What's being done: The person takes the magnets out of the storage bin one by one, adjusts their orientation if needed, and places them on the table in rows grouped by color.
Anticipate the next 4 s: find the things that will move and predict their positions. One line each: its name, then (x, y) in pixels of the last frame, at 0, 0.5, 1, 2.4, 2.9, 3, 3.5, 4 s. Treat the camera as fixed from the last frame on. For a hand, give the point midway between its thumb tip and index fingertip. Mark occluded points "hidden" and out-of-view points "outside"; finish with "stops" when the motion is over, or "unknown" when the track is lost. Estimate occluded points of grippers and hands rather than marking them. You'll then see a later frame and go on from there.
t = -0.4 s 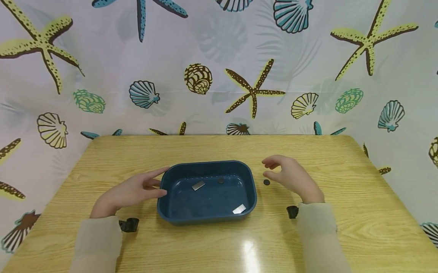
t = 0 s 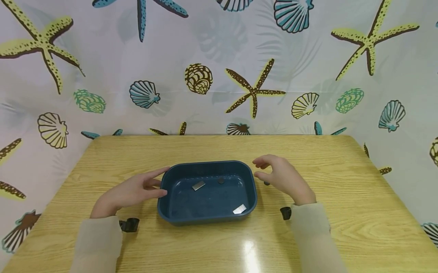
right hand: (239, 165) (230, 167) (223, 170) (207, 180) (207, 183) (207, 185) stops

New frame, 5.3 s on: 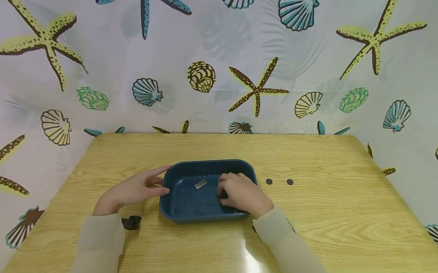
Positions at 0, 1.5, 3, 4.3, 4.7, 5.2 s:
round black magnet: hidden (234, 178) (263, 168) (303, 170) (306, 173) (309, 178)
right hand: (208, 194) (222, 176) (248, 166) (282, 168) (284, 170) (286, 175)

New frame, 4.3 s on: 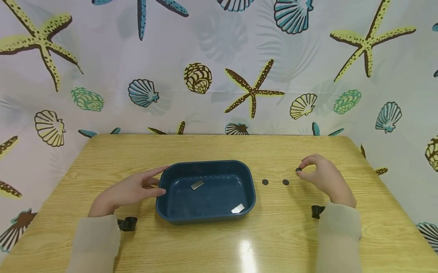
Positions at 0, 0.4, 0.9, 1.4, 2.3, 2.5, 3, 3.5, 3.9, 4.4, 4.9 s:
round black magnet: (298, 170) (301, 173) (304, 178) (305, 179) stops
right hand: (277, 168) (280, 171) (282, 176) (284, 178) (286, 172) (286, 171) (280, 168) (270, 167) (261, 165) (243, 165) (221, 173)

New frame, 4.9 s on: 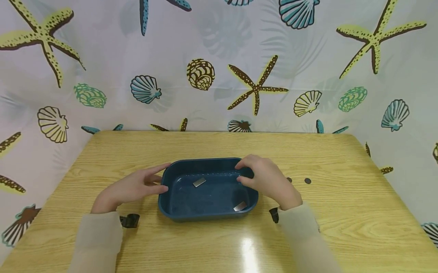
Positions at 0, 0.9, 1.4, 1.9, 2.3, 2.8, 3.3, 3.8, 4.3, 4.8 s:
rectangular silver magnet: (199, 182) (199, 182) (199, 182) (199, 182) (199, 182) (199, 183) (207, 187) (212, 189) stops
right hand: (224, 171) (201, 184) (195, 187) (186, 186) (185, 183) (184, 183) (191, 186) (197, 185) (199, 188) (202, 189)

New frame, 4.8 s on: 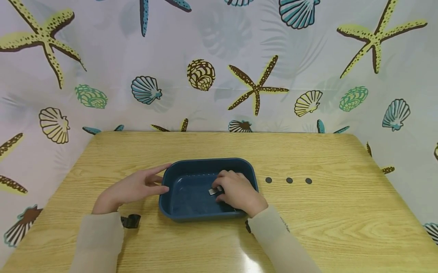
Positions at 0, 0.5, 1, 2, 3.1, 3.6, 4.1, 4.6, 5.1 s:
rectangular silver magnet: (214, 190) (218, 195) (219, 196) (221, 198) (218, 180) (223, 171) (232, 168) (245, 163) (258, 167)
right hand: (203, 189) (207, 189) (210, 191) (213, 195) (209, 179) (214, 171) (221, 168) (233, 164) (246, 165)

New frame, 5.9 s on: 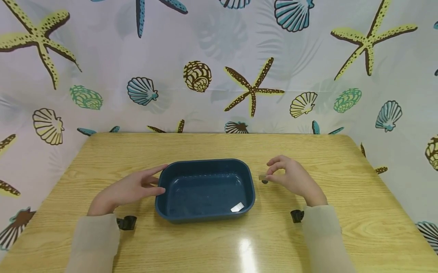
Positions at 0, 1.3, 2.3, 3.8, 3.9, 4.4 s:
rectangular silver magnet: (264, 177) (274, 192) (271, 197) stops
right hand: (252, 174) (259, 186) (255, 192) (257, 185) (257, 183) (249, 176)

